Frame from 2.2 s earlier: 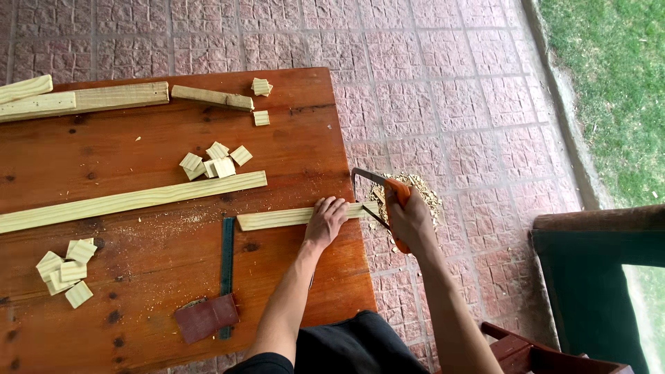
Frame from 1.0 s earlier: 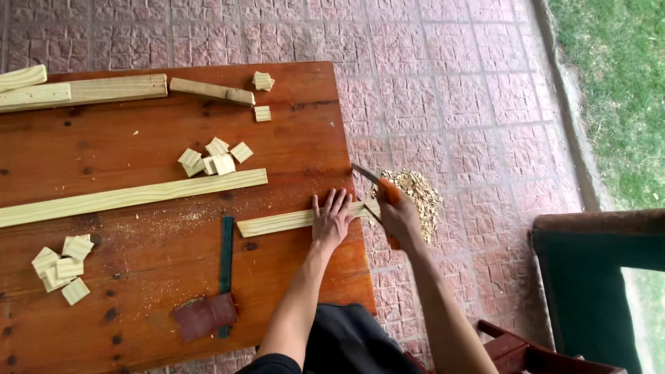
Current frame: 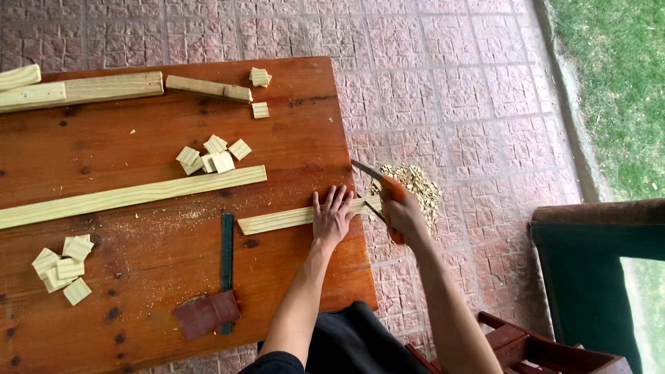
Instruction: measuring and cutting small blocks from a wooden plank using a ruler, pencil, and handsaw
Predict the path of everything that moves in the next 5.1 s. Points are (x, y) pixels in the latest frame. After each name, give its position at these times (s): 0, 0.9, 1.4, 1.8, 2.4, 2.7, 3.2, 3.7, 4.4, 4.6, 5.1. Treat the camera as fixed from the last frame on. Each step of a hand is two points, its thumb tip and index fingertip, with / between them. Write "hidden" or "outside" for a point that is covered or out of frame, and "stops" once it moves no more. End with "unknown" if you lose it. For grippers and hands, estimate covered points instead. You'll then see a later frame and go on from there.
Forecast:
hacksaw with orange handle: (386, 187) (380, 184) (391, 203) (379, 188) (378, 186) (377, 195) (375, 185) (374, 191) (376, 192) (372, 191) (375, 185)
right hand: (384, 193)/(379, 199) (380, 193)/(376, 193) (393, 219)/(390, 226) (376, 197)/(373, 203) (373, 195)/(373, 201) (372, 205)/(373, 213) (370, 188)/(368, 197) (369, 200)/(371, 211) (371, 208)/(373, 216) (367, 204)/(367, 211) (372, 197)/(370, 202)

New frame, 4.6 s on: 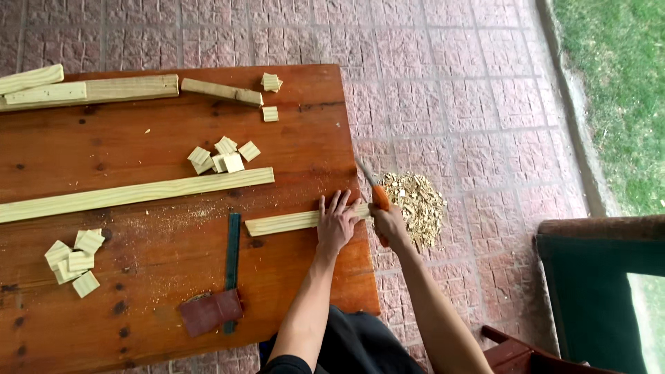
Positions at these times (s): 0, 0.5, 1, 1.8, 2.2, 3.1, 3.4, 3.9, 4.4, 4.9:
hacksaw with orange handle: (377, 194) (381, 188) (380, 191) (377, 189) (379, 195) (392, 210) (382, 193) (383, 194) (383, 194) (385, 202)
right hand: (372, 206)/(372, 214) (377, 200)/(375, 205) (375, 203)/(375, 209) (371, 196)/(369, 203) (374, 209)/(373, 218) (390, 224)/(388, 230) (377, 205)/(376, 212) (378, 207)/(378, 218) (378, 204)/(378, 209) (383, 219)/(382, 225)

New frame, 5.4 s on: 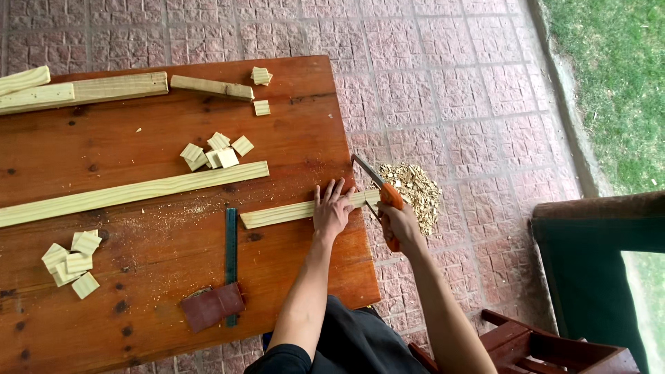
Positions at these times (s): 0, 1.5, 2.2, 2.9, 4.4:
hacksaw with orange handle: (383, 194) (384, 193) (385, 189) (384, 189) (361, 169)
short pale wooden plank: (310, 209) (310, 208) (300, 210) (301, 209) (291, 229)
left hand: (354, 205)/(353, 189) (354, 205)/(354, 189) (366, 202)/(361, 201) (370, 195)/(365, 196) (305, 189)/(306, 193)
right hand: (380, 203)/(379, 212) (384, 204)/(381, 213) (380, 199)/(381, 211) (377, 196)/(377, 207) (364, 218)/(368, 214)

